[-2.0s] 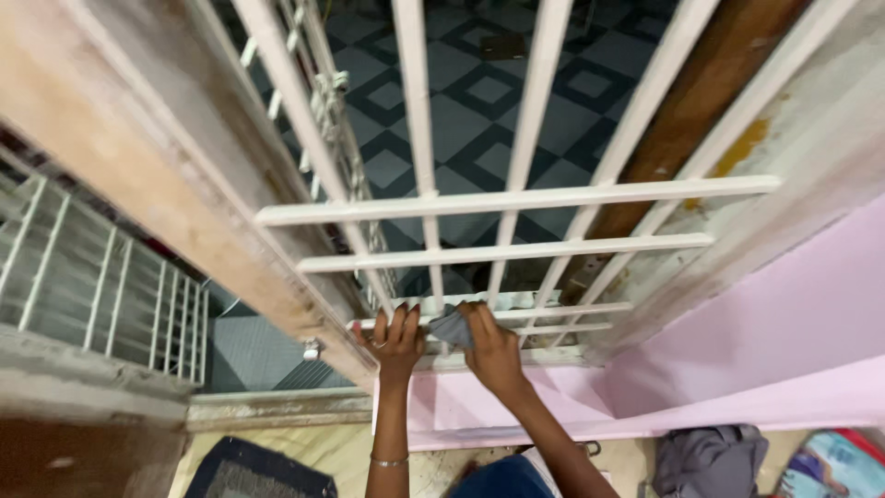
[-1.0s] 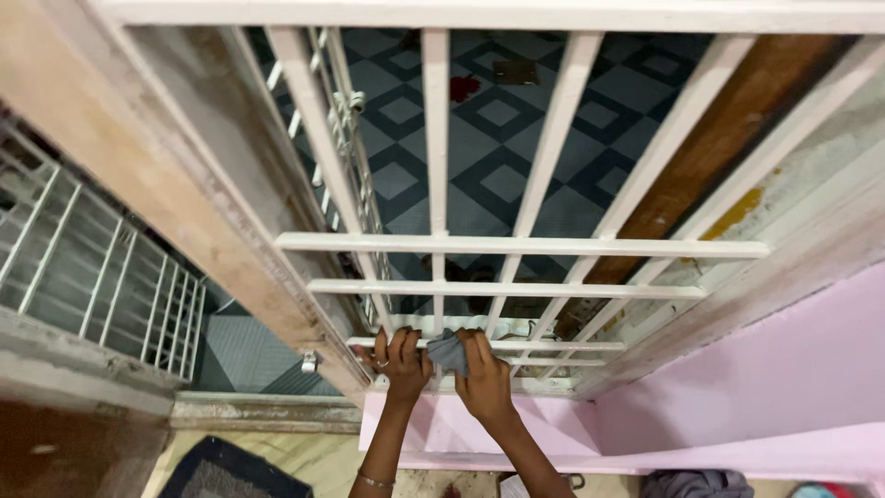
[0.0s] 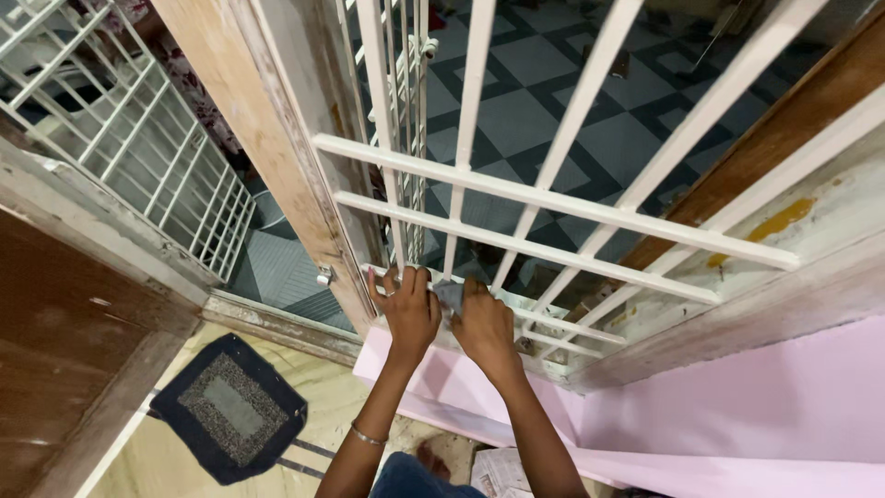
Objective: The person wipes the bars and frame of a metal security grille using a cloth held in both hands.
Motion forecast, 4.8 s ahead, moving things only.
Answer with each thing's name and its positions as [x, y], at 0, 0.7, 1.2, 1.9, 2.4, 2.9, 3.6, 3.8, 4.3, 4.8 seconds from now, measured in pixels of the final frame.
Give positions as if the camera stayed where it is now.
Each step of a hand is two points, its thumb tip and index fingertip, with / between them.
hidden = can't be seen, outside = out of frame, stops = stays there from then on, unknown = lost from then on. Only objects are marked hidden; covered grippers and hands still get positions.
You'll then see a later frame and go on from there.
grey cleaning cloth: [449, 296] [454, 307] [446, 297] [451, 347] [547, 391] [560, 327] [543, 327] [614, 339] [580, 350] [579, 277]
left hand: [431, 290]/[428, 277] [436, 305]/[433, 278] [435, 303]/[426, 282] [432, 290]/[427, 276] [427, 295]/[424, 278] [430, 292]/[435, 276] [430, 288]/[437, 276] [427, 284]/[435, 275] [424, 282]/[425, 282] [411, 280]/[411, 276]
right hand: [456, 317]/[471, 285] [476, 328]/[473, 289] [457, 311]/[465, 293] [470, 373]/[457, 336] [538, 404]/[562, 381] [546, 337]/[572, 322] [546, 340]/[548, 325] [599, 353]/[608, 337] [589, 371]/[605, 352] [545, 300]/[587, 280]

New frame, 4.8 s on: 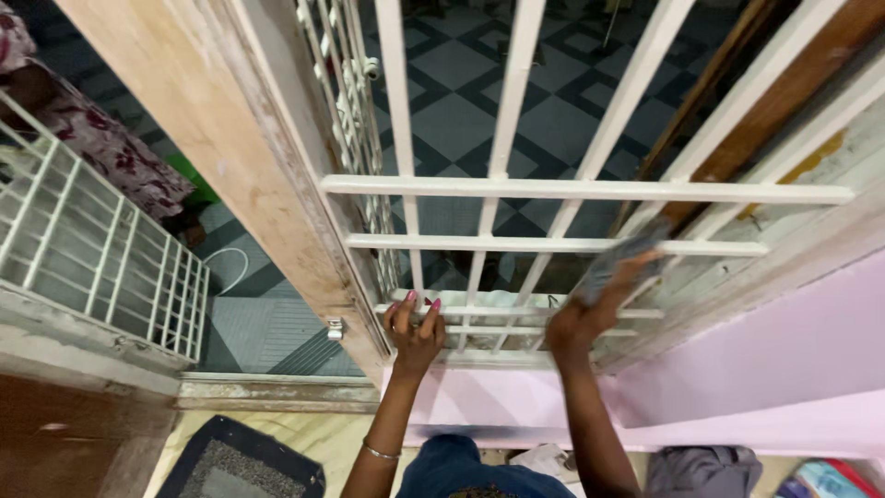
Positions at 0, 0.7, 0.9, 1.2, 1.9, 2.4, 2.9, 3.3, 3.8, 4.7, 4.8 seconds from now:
grey cleaning cloth: [618, 263] [413, 239] [399, 228] [503, 240] [773, 243] [790, 255] [621, 247] [403, 234] [438, 242] [595, 248] [517, 247]
left hand: [432, 308]/[436, 304] [438, 305]/[430, 300] [442, 307]/[431, 307] [444, 304]/[432, 302] [442, 307]/[428, 304] [447, 305]/[435, 311] [450, 316]/[444, 303] [443, 309]/[433, 289] [430, 332]/[431, 309] stops
right hand: [589, 294]/[628, 265] [387, 279]/[390, 226] [397, 246]/[371, 224] [490, 248]/[478, 249] [764, 245]/[754, 246] [775, 268]/[775, 251] [611, 253]/[604, 255] [407, 280]/[393, 245] [444, 274]/[432, 256] [584, 270]/[579, 262] [514, 265]/[508, 259]

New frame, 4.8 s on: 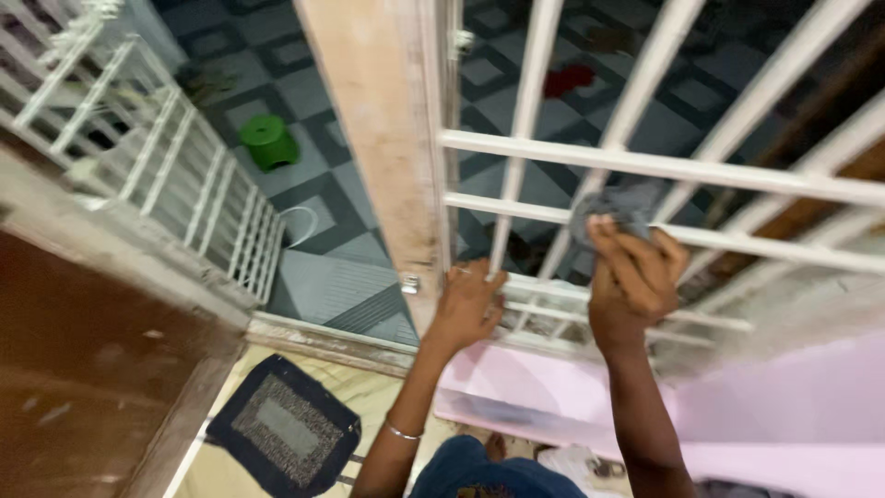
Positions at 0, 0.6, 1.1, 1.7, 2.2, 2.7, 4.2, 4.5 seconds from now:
grey cleaning cloth: [613, 216] [474, 149] [732, 210] [850, 324] [505, 273] [476, 250] [492, 273] [491, 274]
left hand: [497, 301]/[502, 274] [493, 298]/[498, 280] [495, 297]/[498, 282] [495, 299]/[496, 285] [489, 304]/[487, 278] [493, 306]/[490, 291] [487, 270]/[474, 257] [482, 274]/[479, 257]
right hand: [604, 235]/[602, 226] [469, 181]/[453, 153] [733, 203]/[728, 198] [844, 332]/outside [517, 294]/[541, 271] [495, 231]/[500, 203] [480, 290]/[505, 238] [488, 284]/[501, 242]

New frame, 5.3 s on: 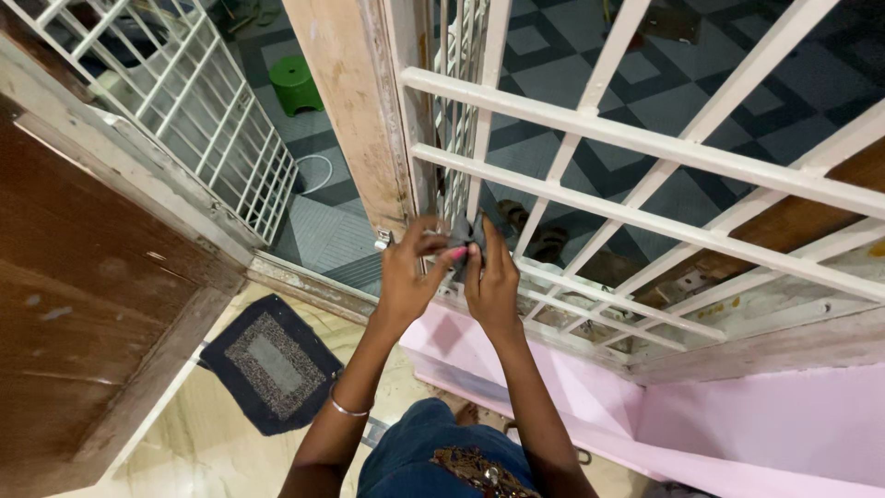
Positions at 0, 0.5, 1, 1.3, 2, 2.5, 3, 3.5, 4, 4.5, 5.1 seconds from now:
grey cleaning cloth: [467, 245] [471, 249] [491, 345] [431, 280] [555, 226] [546, 225] [511, 255] [498, 336] [554, 324] [635, 308] [600, 242]
left hand: [454, 249]/[443, 232] [462, 235]/[461, 224] [469, 335]/[488, 323] [428, 272]/[427, 265] [582, 189]/[574, 182] [568, 198]/[567, 196] [520, 264]/[518, 230] [482, 338]/[499, 314] [547, 313]/[540, 286] [513, 251]/[507, 236] [525, 251]/[518, 244]
right hand: [473, 248]/[487, 217] [469, 250]/[486, 219] [568, 277]/[574, 260] [617, 294]/[636, 279] [542, 258]/[595, 253] [545, 278]/[590, 259] [559, 279]/[583, 256] [555, 281]/[575, 258] [537, 341]/[579, 301] [607, 317]/[639, 314] [586, 233]/[619, 200]

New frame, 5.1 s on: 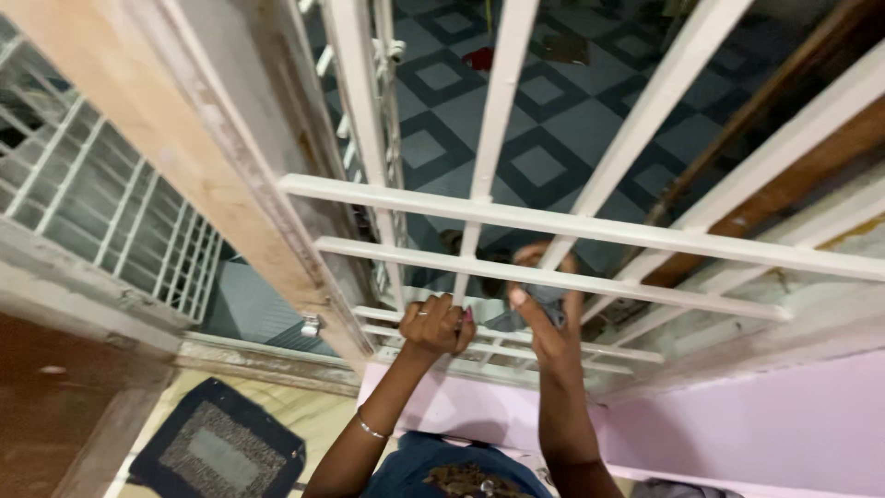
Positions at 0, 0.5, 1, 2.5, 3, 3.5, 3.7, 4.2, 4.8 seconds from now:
grey cleaning cloth: [532, 304] [510, 344] [631, 437] [678, 416] [679, 302] [651, 376] [654, 361] [588, 348] [435, 337]
left hand: [466, 311]/[457, 306] [467, 312]/[460, 308] [467, 309]/[444, 306] [459, 305]/[446, 311] [463, 302]/[451, 301] [466, 301]/[453, 299] [467, 300]/[454, 301] [463, 308]/[453, 307] [388, 331]/[381, 321]
right hand: [517, 297]/[544, 258] [504, 338]/[522, 315] [647, 458]/[652, 424] [699, 448]/[704, 428] [651, 296]/[720, 288] [647, 386]/[658, 357] [643, 385]/[665, 361] [572, 359]/[573, 334] [427, 342]/[415, 325]

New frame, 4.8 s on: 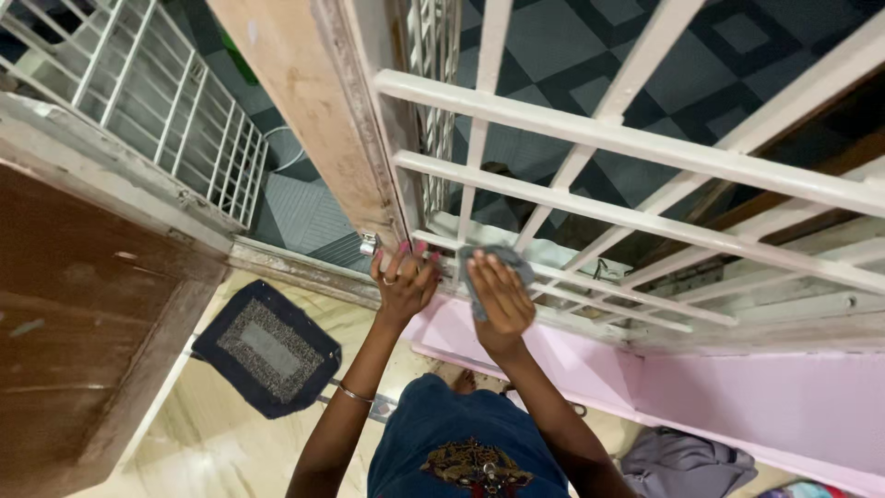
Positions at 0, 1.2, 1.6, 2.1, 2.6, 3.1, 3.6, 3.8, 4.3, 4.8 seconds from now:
grey cleaning cloth: [492, 277] [439, 264] [617, 310] [585, 317] [454, 279] [449, 287] [448, 287] [433, 287] stops
right hand: [483, 281]/[473, 262] [421, 273]/[418, 249] [589, 299]/[590, 301] [571, 304]/[568, 296] [448, 292]/[441, 269] [450, 295]/[442, 272] [446, 294]/[436, 277] [426, 290]/[418, 276] [426, 287]/[420, 268] [434, 298]/[426, 277]

